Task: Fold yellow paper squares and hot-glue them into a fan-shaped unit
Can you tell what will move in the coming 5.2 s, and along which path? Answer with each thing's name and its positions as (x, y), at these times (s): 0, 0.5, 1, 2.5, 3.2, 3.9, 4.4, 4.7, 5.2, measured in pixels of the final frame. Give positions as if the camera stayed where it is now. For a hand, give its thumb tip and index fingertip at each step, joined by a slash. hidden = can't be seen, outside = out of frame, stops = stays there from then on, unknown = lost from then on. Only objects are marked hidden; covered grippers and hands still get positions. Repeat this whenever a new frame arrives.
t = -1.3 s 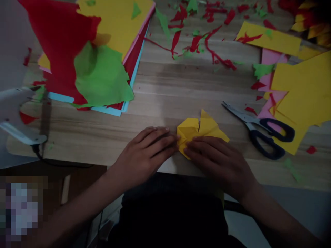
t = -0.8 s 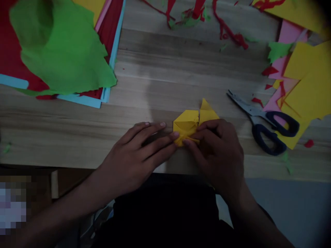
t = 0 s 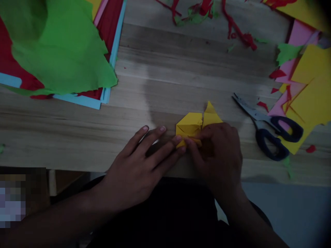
folded yellow paper unit: (198, 125) (198, 127) (198, 127) (201, 140) (199, 140) (206, 145) (205, 146) (206, 146) (198, 149)
left hand: (161, 163)/(184, 149) (155, 165)/(183, 154) (161, 165)/(185, 150) (180, 148)/(187, 147) (179, 148)/(185, 147) (178, 148)/(186, 143) (177, 148)/(186, 141) (175, 146)/(193, 137) (174, 148)/(180, 143)
right hand: (191, 139)/(197, 142) (191, 140)/(196, 146) (193, 142)/(197, 136) (191, 127)/(193, 114) (192, 123)/(198, 113) (198, 123)/(193, 122) (207, 127)/(194, 126) (200, 123)/(197, 127) (197, 135)/(190, 133)

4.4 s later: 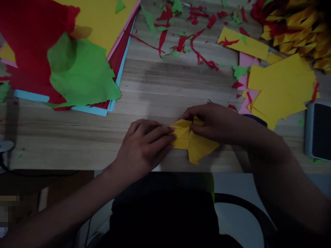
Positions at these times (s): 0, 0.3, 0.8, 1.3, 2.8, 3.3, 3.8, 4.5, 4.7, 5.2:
folded yellow paper unit: (191, 140) (192, 140) (185, 142) (182, 135) (171, 124) (168, 130) (168, 130) (168, 124) (169, 125) (165, 121)
white hot glue gun: (5, 146) (5, 146) (5, 146) (5, 146) (5, 146) (5, 146) outside (243, 144) (228, 139) (207, 135)
left hand: (169, 144)/(176, 137) (167, 142)/(181, 134) (167, 144)/(171, 139) (162, 147)/(174, 136) (164, 153)/(167, 139) outside outside/(0, 147) (171, 143)/(159, 134) (167, 143)/(159, 133) (160, 142)/(155, 131)
right hand: (192, 125)/(182, 125) (186, 122)/(184, 126) (184, 131)/(179, 130) (189, 143)/(184, 135) (174, 154)/(172, 139) (69, 182)/(54, 184) outside (219, 149)/(216, 150) (207, 151)/(211, 155) (192, 145)/(207, 156)

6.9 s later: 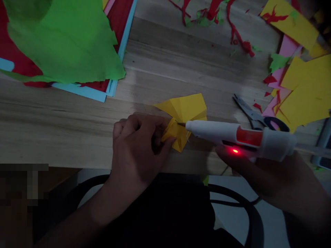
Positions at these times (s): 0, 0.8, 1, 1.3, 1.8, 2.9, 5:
white hot glue gun: (242, 138) (236, 137) (238, 138) (243, 140) (246, 144) hidden hidden
left hand: (168, 136)/(164, 128) (168, 138)/(177, 140) (169, 139)/(180, 140) (171, 140)/(184, 142) (171, 141)/(186, 142) (175, 141)/(185, 143) (168, 136)/(181, 125)
right hand: (217, 148)/(234, 160) (212, 148)/(239, 168) (214, 147)/(233, 157) (218, 149)/(234, 154) (221, 150)/(238, 162) unknown

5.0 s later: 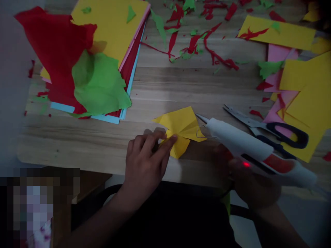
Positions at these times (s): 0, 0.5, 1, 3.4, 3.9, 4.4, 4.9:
folded yellow paper unit: (179, 130) (178, 130) (179, 129) (183, 143) (183, 142) (183, 143) (180, 144)
white hot glue gun: hidden (252, 153) (253, 159) (233, 168) (247, 163) (262, 158) (219, 151)
left hand: (166, 147)/(175, 137) (166, 147)/(172, 136) (182, 155)/(179, 148) (168, 162)/(172, 158) stops

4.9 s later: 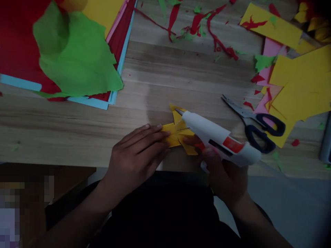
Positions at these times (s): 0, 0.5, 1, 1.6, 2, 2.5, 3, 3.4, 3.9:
white hot glue gun: (218, 138) (216, 140) (219, 138) (218, 137) (220, 140) (228, 143) (228, 143) (231, 145) (229, 146)
left hand: (165, 151)/(169, 147) (167, 149)/(169, 144) (169, 145)/(174, 142) (164, 150)/(177, 144) (160, 150)/(179, 146) (101, 131)/(101, 139) (96, 124)/(110, 148) (133, 133)/(128, 132) (115, 122)/(119, 131)
right hand: (199, 149)/(188, 141) (197, 149)/(187, 142) (202, 149)/(189, 143) (203, 148)/(192, 156) (206, 149)/(195, 152) (212, 153)/(198, 147) (211, 154)/(198, 149) (215, 155)/(200, 159) (212, 156)/(201, 155)

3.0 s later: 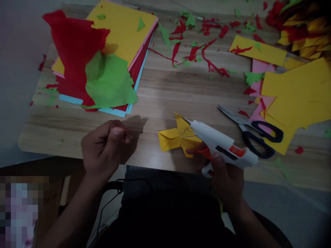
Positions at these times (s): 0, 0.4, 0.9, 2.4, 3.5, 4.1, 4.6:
white hot glue gun: (222, 145) (224, 146) (224, 148) (209, 139) (206, 134) (213, 134) (214, 130)
left hand: (121, 125)/(127, 143) (144, 131)/(140, 132) (133, 123)/(134, 131) (168, 128)/(169, 119) stops
right hand: (208, 154)/(198, 150) (210, 155)/(199, 159) (209, 156)/(200, 156) (196, 147)/(199, 153) (191, 143)/(208, 159) (197, 143)/(210, 155) (197, 138)/(208, 148)

